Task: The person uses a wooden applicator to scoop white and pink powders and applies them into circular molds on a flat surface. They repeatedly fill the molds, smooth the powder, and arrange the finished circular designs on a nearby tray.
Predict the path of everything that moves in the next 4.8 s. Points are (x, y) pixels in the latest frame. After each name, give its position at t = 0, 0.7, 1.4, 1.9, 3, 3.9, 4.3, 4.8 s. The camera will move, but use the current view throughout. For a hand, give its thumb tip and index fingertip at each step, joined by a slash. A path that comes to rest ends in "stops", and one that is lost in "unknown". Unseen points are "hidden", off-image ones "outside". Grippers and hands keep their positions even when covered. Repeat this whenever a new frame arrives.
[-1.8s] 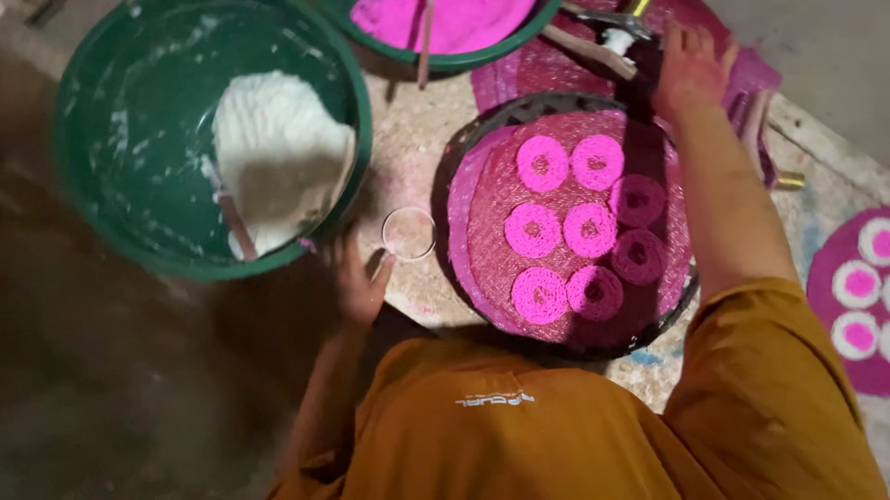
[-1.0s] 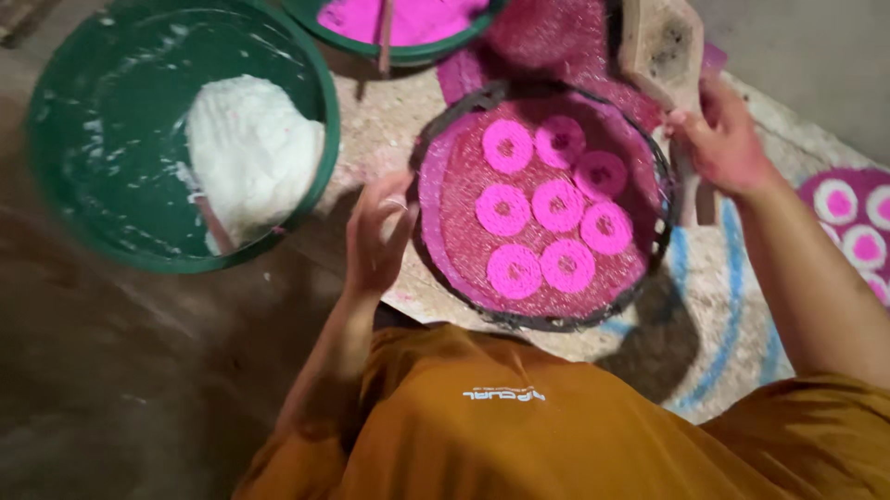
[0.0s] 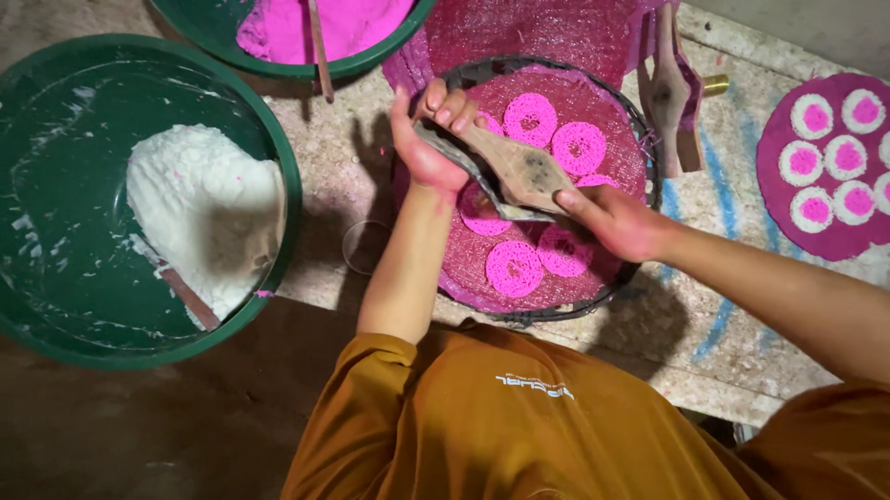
wooden press with brass nozzle for white dough: (523, 176) (522, 107) (591, 83) (586, 81) (577, 185) (544, 256) outside (389, 483)
left hand: (398, 89)/(430, 111) outside/(437, 28) outside outside (485, 74)/(501, 101) (391, 170)/(468, 180) (512, 441)/(518, 411) (375, 449)/(390, 412)
right hand: (561, 193)/(561, 215) (559, 131)/(559, 138) (635, 106)/(636, 150) (621, 102)/(618, 103) (616, 206)/(618, 236) (588, 269)/(572, 281) outside/(671, 483) outside/(592, 472)

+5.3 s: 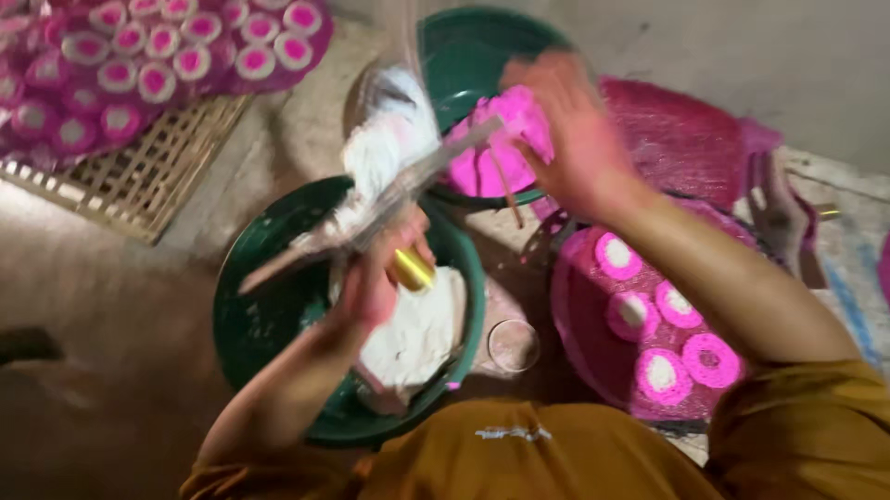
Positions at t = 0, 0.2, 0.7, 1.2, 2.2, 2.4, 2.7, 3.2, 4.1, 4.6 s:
wooden press with brass nozzle for white dough: (378, 187) (289, 185) (221, 342) (245, 357) (374, 347) (339, 342) (374, 348) (317, 299) (303, 252) (355, 300)
wooden-handled spatula for white dough: (369, 378) (369, 378) (357, 376) (362, 337) (399, 366) (399, 333) (393, 358) (393, 329) (389, 286) (386, 307)
left hand: (401, 237)/(419, 233) (329, 206)/(328, 195) (271, 347)/(262, 341) (284, 355)/(252, 348) (408, 351)/(381, 305) (367, 336)/(321, 294) (403, 358)/(367, 296) (337, 287)/(271, 249) (325, 250)/(230, 209) (374, 307)/(352, 245)
right hand: (511, 144)/(513, 92) (423, 298)/(406, 280) (375, 392)/(365, 383) (395, 328)/(362, 337) (439, 366)/(409, 356) (503, 323)/(453, 306) (421, 360)/(398, 351) (428, 351)/(398, 320) (424, 308)/(396, 276) (423, 309)/(411, 296)

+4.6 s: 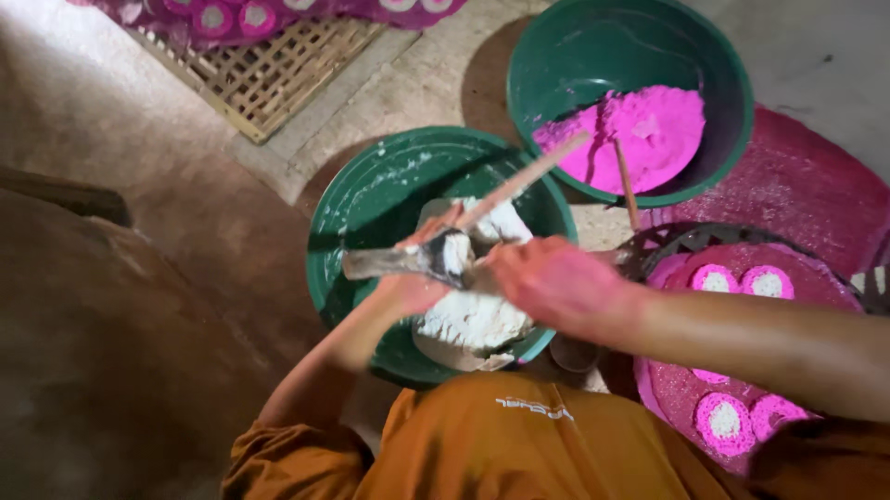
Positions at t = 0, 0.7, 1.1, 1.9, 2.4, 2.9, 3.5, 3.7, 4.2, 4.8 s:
wooden press with brass nozzle for white dough: (448, 250) (403, 202) (393, 182) (684, 404) outside outside outside outside outside outside
wooden-handled spatula for white dough: (480, 264) (490, 227) (451, 242) (445, 276) stops
left hand: (464, 262)/(460, 196) (430, 211)/(421, 176) (415, 182)/(350, 128) (678, 384)/(699, 387) outside outside (882, 373)/outside (846, 340)/(872, 349) (866, 326)/outside outside
right hand: (521, 274)/(511, 258) (577, 256)/(537, 220) (481, 269)/(467, 245) outside outside outside outside outside outside outside

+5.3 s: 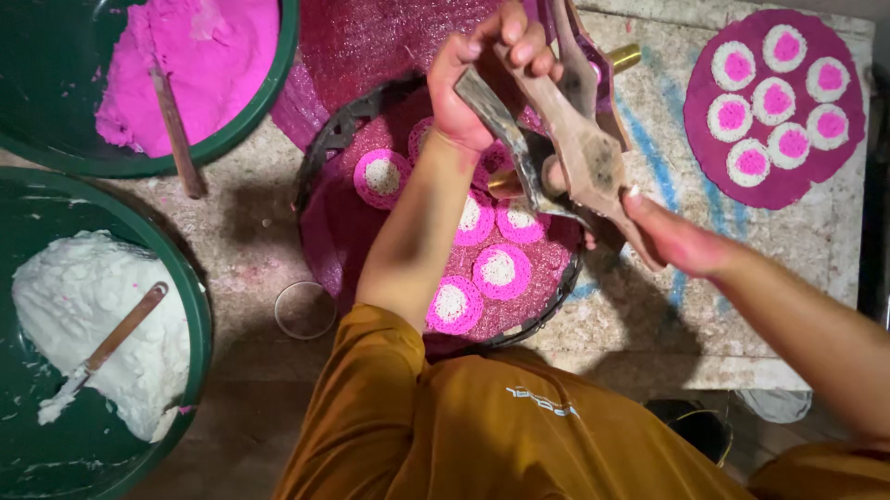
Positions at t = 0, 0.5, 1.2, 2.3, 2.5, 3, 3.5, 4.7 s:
wooden press with brass nozzle for white dough: (573, 167) (522, 125) outside (424, 5) stops
wooden press with brass nozzle for pink dough: (591, 76) (591, 76) (591, 76) (591, 76) (591, 76) (591, 76) (591, 76) (545, 54)
thin white ring mold: (305, 310) (305, 310) (305, 310) (305, 310) (305, 310) (305, 310) (305, 310) (284, 300)
dark red mesh sheet with pink dough rounds: (462, 215) (462, 215) (462, 215) (448, 202) (456, 222) (690, 255) (787, 195) (711, 201)
left hand: (474, 48)/(499, 50) (414, 16)/(434, 26) (296, 164)/(305, 169) (354, 251)/(344, 210) (369, 249)/(361, 202) (597, 228)/(621, 184) (712, 149)/(742, 117) (258, 312)/(241, 314)
right hand: (623, 195)/(575, 215) (568, 141)/(561, 180) (447, 27)/outside (533, 124)/(537, 121) (559, 129)/(555, 132) (825, 207)/(815, 213) outside (551, 104)/(579, 87)

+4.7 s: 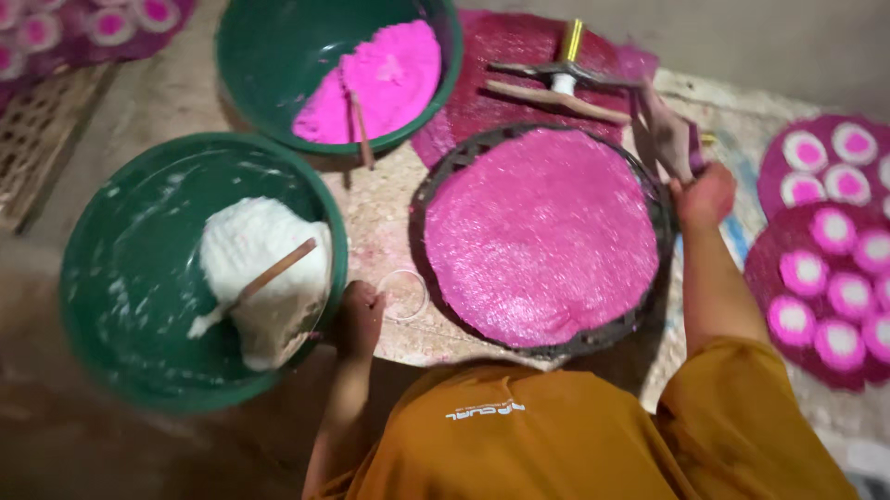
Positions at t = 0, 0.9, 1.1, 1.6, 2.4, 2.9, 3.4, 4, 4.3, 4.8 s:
wooden press with brass nozzle for pink dough: (674, 136) (511, 252) (485, 243) (495, 245) (541, 237) (654, 235) (659, 214) outside (447, 476) (288, 255)
wooden-handled spatula for pink dough: (359, 125) (359, 125) (359, 125) (359, 125) (359, 125) (359, 125) (359, 125) (359, 125) (359, 125) (360, 81)
thin white ring mold: (402, 294) (446, 281) (460, 276) (460, 276) (460, 276) (470, 277) (482, 215) (482, 195) stops
left hand: (384, 296)/(371, 294) (399, 186)/(430, 188) (371, 196)/(402, 210) (393, 201)/(419, 218) (443, 210)/(461, 210) (488, 304)/(455, 234) (522, 255)/(494, 152) (485, 485)/(492, 456) (375, 441)/(404, 433) (319, 326)/(332, 322)
right hand: (671, 179)/(701, 169) (560, 260)/(558, 303) (527, 247)/(553, 290) (525, 253)/(549, 275) (587, 245)/(596, 271) (693, 289)/(647, 294) (681, 290)/(650, 288) outside/(586, 482) outside/(618, 469) (394, 59)/outside

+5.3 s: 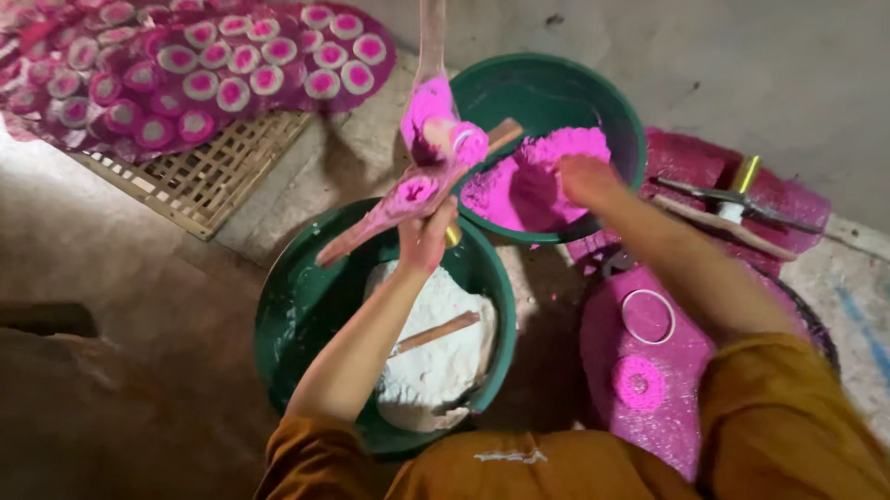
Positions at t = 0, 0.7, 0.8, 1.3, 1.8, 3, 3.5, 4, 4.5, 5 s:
wooden press with brass nozzle for pink dough: (424, 174) (436, 144) (438, 143) (486, 238) (463, 273) (439, 246) (446, 222) (485, 236) (617, 407) (725, 463)
wooden-handled spatula for pink dough: (553, 169) (541, 229) (558, 235) (588, 234) (555, 278) (504, 281) (515, 267) (599, 186) stops
left hand: (449, 204)/(447, 196) (460, 161)/(456, 158) (461, 159)/(457, 156) (513, 233)/(514, 189) (493, 284)/(488, 242) (467, 250)/(451, 208) (467, 229)/(444, 175) (487, 289)/(494, 280) (610, 443)/(630, 383) outside/(711, 468)
right hand: (563, 181)/(558, 173) (552, 246)/(532, 236) (571, 248)/(552, 240) (603, 237)/(600, 227) (647, 293)/(617, 275) (527, 314)/(517, 277) (529, 289)/(520, 260) (573, 203)/(594, 139) (731, 484)/(720, 442) outside/(699, 484)

